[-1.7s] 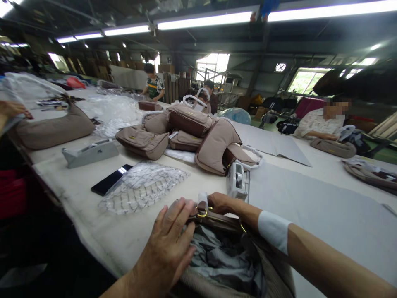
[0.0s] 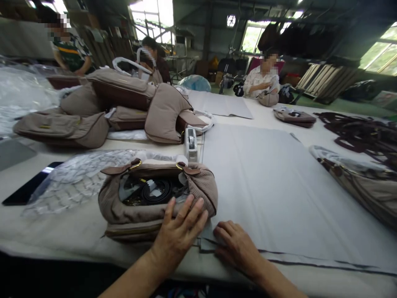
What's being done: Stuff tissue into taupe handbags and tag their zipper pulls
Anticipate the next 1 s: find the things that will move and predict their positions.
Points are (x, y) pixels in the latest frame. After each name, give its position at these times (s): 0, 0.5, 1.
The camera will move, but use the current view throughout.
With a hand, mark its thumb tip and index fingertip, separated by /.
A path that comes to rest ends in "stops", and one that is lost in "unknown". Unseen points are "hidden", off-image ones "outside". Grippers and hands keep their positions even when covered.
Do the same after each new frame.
open taupe handbag: (158, 203) (134, 189) (134, 189)
large tissue paper sheet: (285, 190) (281, 190) (261, 186)
left hand: (198, 228)/(207, 218) (179, 210)/(188, 200) (229, 259)/(226, 245)
right hand: (220, 246)/(216, 236) (230, 222)/(229, 231) (213, 217)/(211, 212)

